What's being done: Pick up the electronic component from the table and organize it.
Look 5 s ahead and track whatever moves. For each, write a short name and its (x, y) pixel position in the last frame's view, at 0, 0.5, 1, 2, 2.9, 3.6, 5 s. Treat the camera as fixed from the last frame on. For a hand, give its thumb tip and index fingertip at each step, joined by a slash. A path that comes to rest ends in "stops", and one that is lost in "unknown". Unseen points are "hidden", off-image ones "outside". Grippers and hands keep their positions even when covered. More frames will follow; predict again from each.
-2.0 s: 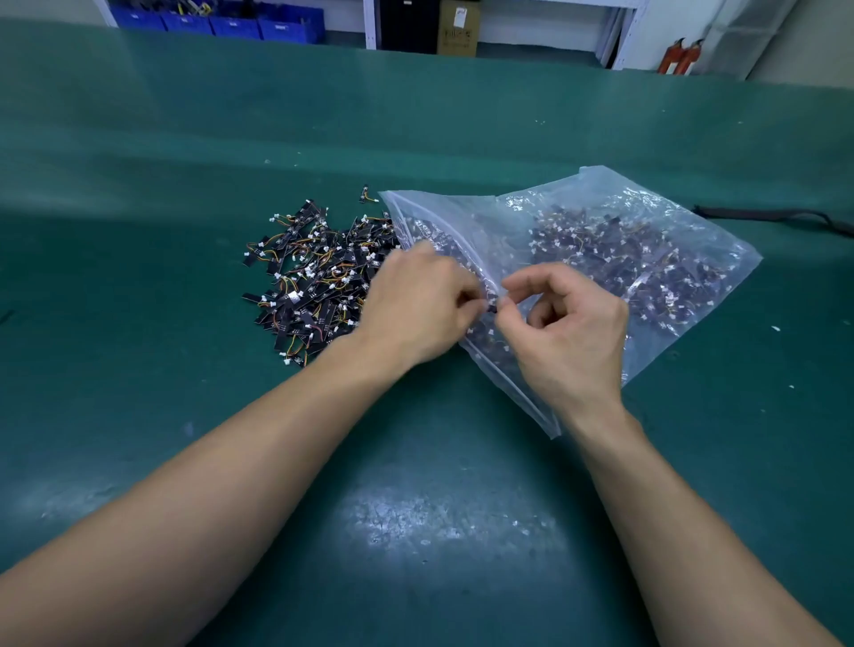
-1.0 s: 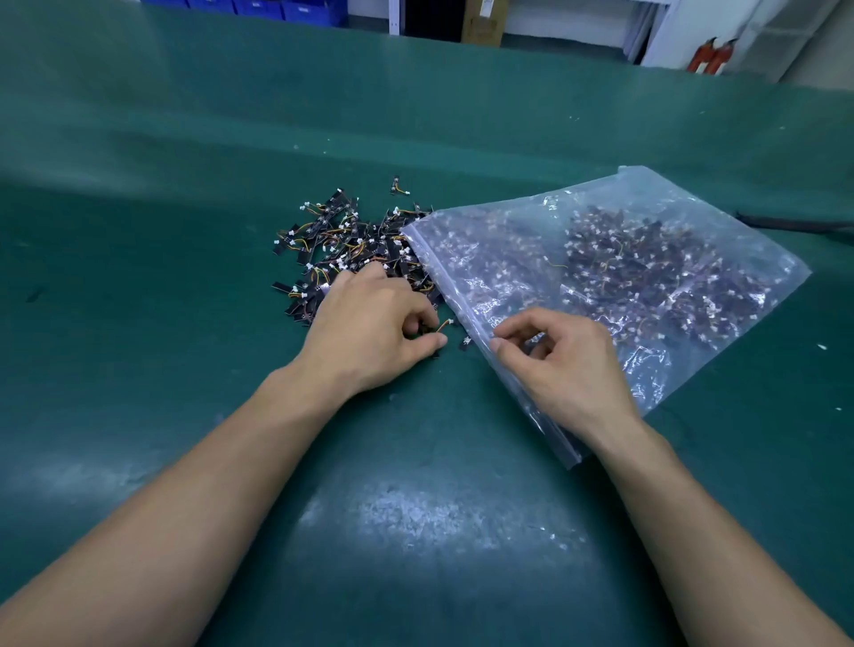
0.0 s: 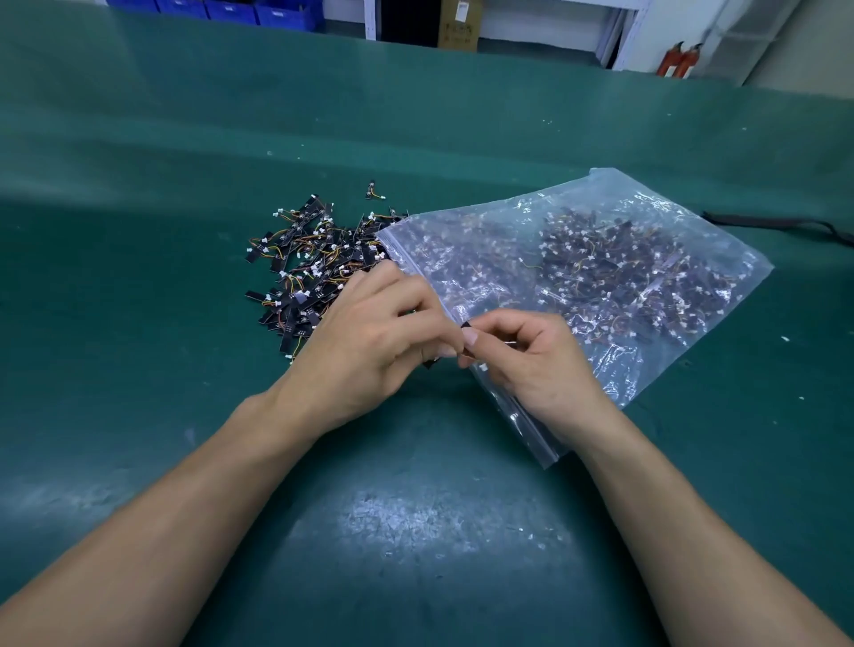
small black wired component: (463, 334) (463, 322) (457, 330) (453, 333) (452, 340) (450, 335) (446, 333)
left hand: (451, 334)/(457, 333) (441, 326)/(437, 334) (439, 325)/(436, 341) (441, 333)/(442, 339) (438, 333)/(437, 342) (437, 331)/(437, 339) (432, 325)/(426, 338)
right hand: (462, 329)/(457, 344) (472, 316)/(472, 327) (465, 326)/(463, 336) (466, 333)/(459, 347) (464, 337)/(455, 350) (465, 336)/(459, 349) (460, 338)/(455, 342)

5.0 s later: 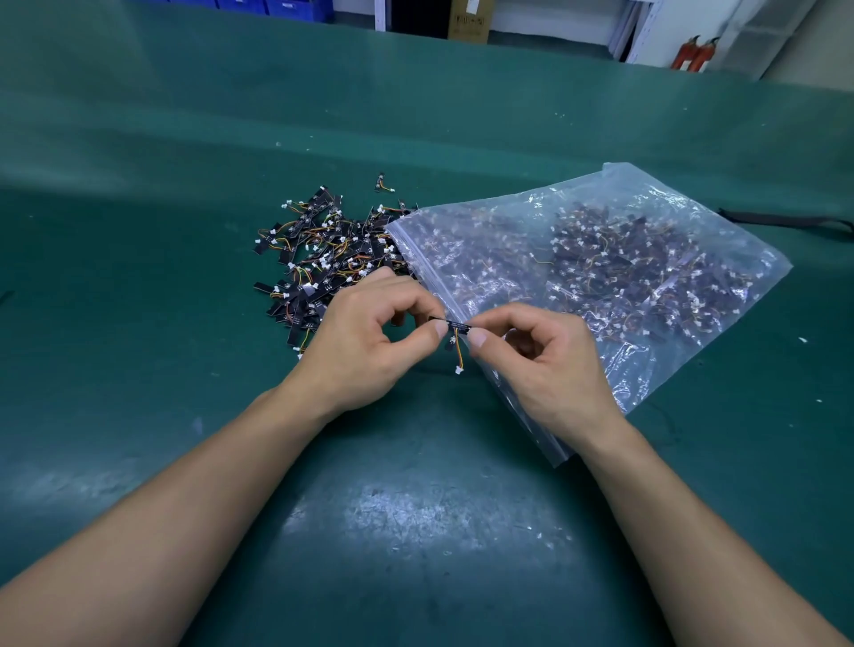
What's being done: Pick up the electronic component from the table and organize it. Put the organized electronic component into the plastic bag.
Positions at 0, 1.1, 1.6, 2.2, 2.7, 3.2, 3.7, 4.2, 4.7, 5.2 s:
clear zip bag of components: (590, 279) (590, 279) (590, 279) (590, 279) (590, 279) (590, 279) (600, 278) (626, 275) (636, 272) (592, 278)
small black wired component: (456, 328) (467, 325) (467, 324) (463, 322) (467, 322) (468, 324) (463, 325) (491, 302) hidden hidden
left hand: (443, 320)/(436, 332) (447, 322)/(450, 326) (452, 320)/(452, 322) (447, 322)/(447, 324) (446, 319)/(449, 325) (444, 319)/(445, 326) (439, 322)/(439, 324) (472, 295)/(476, 298) (544, 294)/(543, 311) (416, 310)/(400, 305)
right hand: (471, 333)/(465, 337) (476, 330)/(472, 328) (472, 331)/(469, 321) (469, 333)/(467, 324) (476, 324)/(475, 323) (493, 334)/(484, 334) (509, 328)/(507, 327) (529, 304)/(525, 299) (548, 299)/(541, 290) (481, 341)/(486, 344)

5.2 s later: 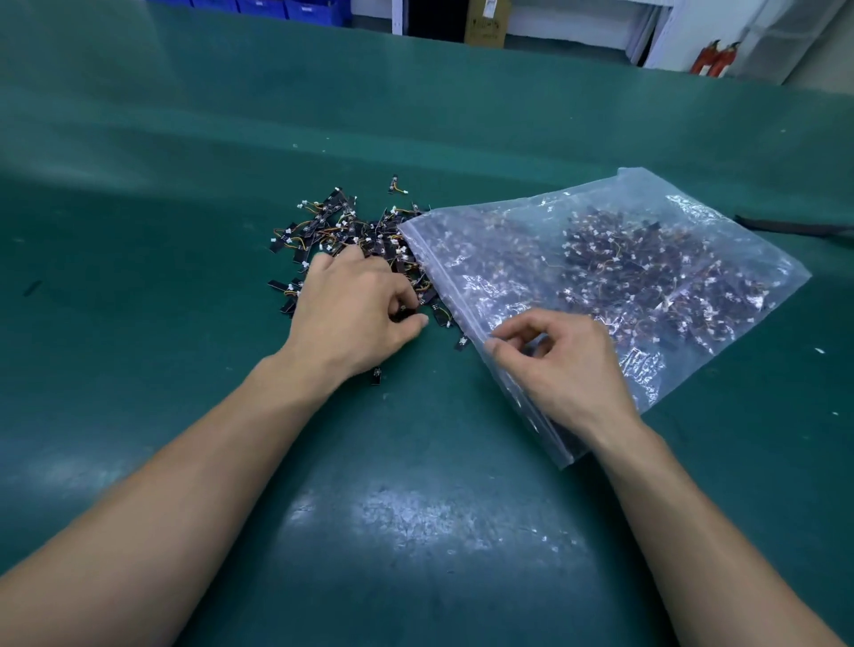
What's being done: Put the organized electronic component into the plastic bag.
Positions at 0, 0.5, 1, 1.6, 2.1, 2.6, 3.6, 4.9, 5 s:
small black wired component: hidden hidden hidden (459, 293) (472, 329) (472, 332) (478, 323) stops
left hand: (426, 311)/(411, 306) (415, 305)/(407, 296) (401, 277)/(401, 288) (435, 285)/(431, 292) (456, 329)/(467, 316) (468, 333)/(461, 342) (462, 324)/(459, 325) (466, 326)/(461, 315) (465, 323)/(460, 316)
right hand: (490, 343)/(495, 347) (495, 336)/(497, 345) (496, 335)/(497, 343) (493, 329)/(495, 321) (492, 327)/(489, 346) (477, 340)/(474, 353) (482, 334)/(480, 331) stops

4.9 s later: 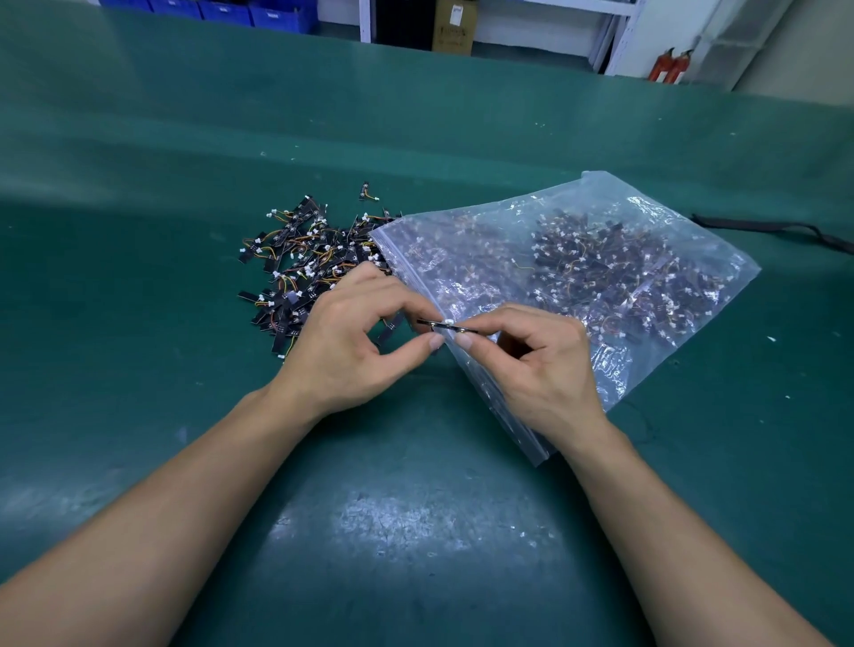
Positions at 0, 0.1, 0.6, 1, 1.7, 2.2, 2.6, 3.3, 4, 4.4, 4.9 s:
left hand: (438, 330)/(432, 319) (436, 327)/(431, 320) (435, 329)/(430, 327) (436, 330)/(430, 325) (427, 327)/(426, 335) (429, 333)/(428, 340) (437, 325)/(425, 324) (438, 322)/(425, 329) (439, 327)/(427, 329) (432, 320)/(425, 326) (423, 315)/(417, 325)
right hand: (460, 332)/(456, 331) (460, 334)/(456, 331) (454, 336)/(454, 337) (462, 329)/(458, 337) (462, 330)/(455, 341) (461, 331)/(459, 344) (461, 323)/(457, 341) (456, 332)/(460, 318) (457, 331)/(460, 335) (459, 325)/(460, 346) (456, 362)/(467, 325)

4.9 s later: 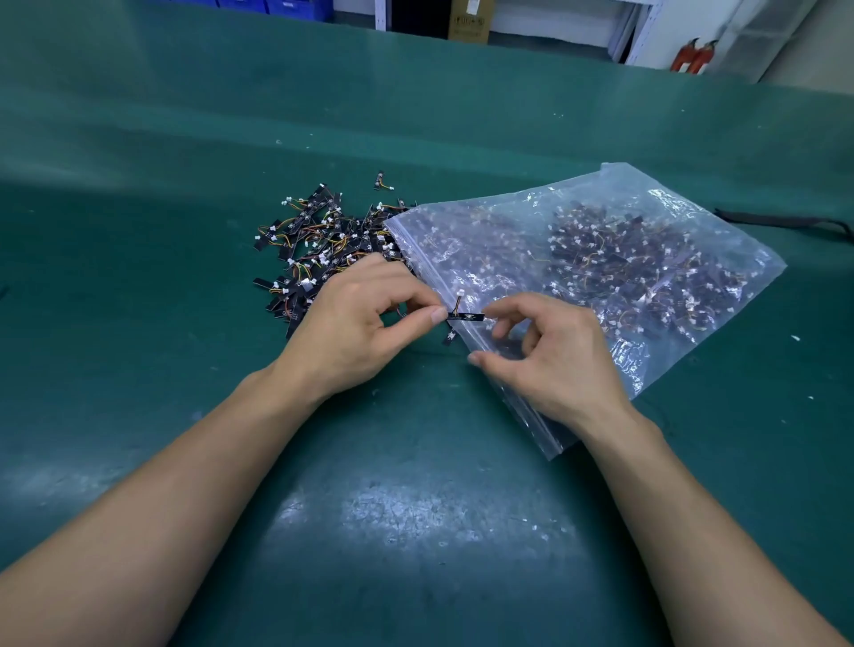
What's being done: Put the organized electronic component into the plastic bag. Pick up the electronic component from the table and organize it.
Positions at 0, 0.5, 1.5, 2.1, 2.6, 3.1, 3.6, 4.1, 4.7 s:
clear zip bag of components: (587, 276) (605, 273) (593, 273) stops
small black wired component: hidden hidden hidden (416, 301) (457, 329) stops
left hand: (437, 305)/(431, 315) (437, 305)/(436, 309) (405, 307)/(387, 309) (400, 304)/(397, 313) (450, 331)/(440, 317) (449, 321)/(438, 320) (449, 329)/(439, 321) (447, 329)/(437, 324) (451, 324)/(438, 314)
right hand: (469, 353)/(481, 316) (514, 311)/(506, 293) (480, 338)/(478, 320) (474, 329)/(475, 319) (473, 329)/(472, 334) (469, 325)/(472, 329) (468, 327)/(470, 331) (466, 326)/(468, 332) (474, 316)/(474, 339)

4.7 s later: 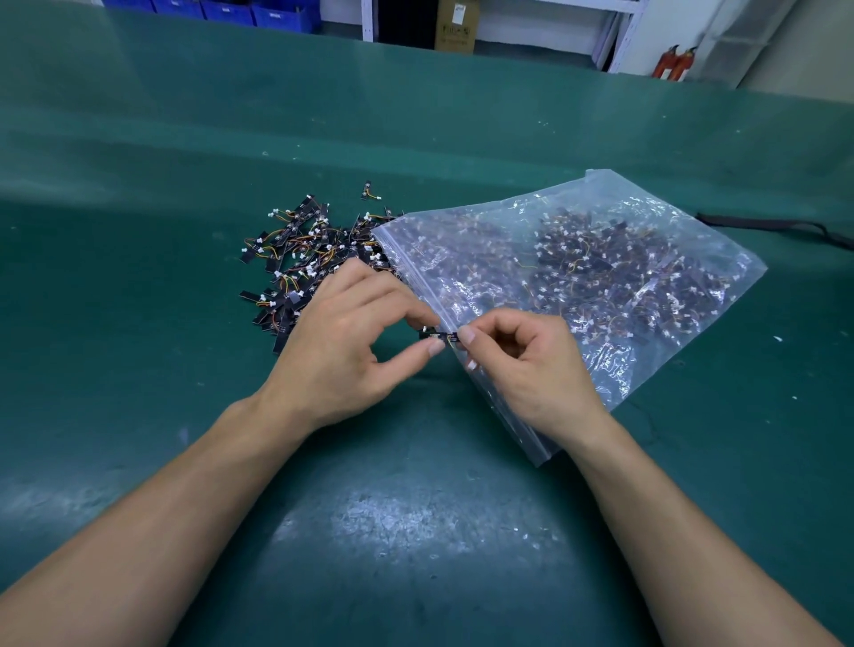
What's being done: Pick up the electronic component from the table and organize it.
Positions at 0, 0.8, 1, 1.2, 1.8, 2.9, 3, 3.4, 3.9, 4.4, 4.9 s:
right hand: (461, 326)/(462, 349) (453, 335)/(449, 342) (454, 335)/(453, 346) (453, 335)/(453, 344) (458, 321)/(463, 349) (454, 338)/(453, 342) (452, 340)/(451, 341) stops

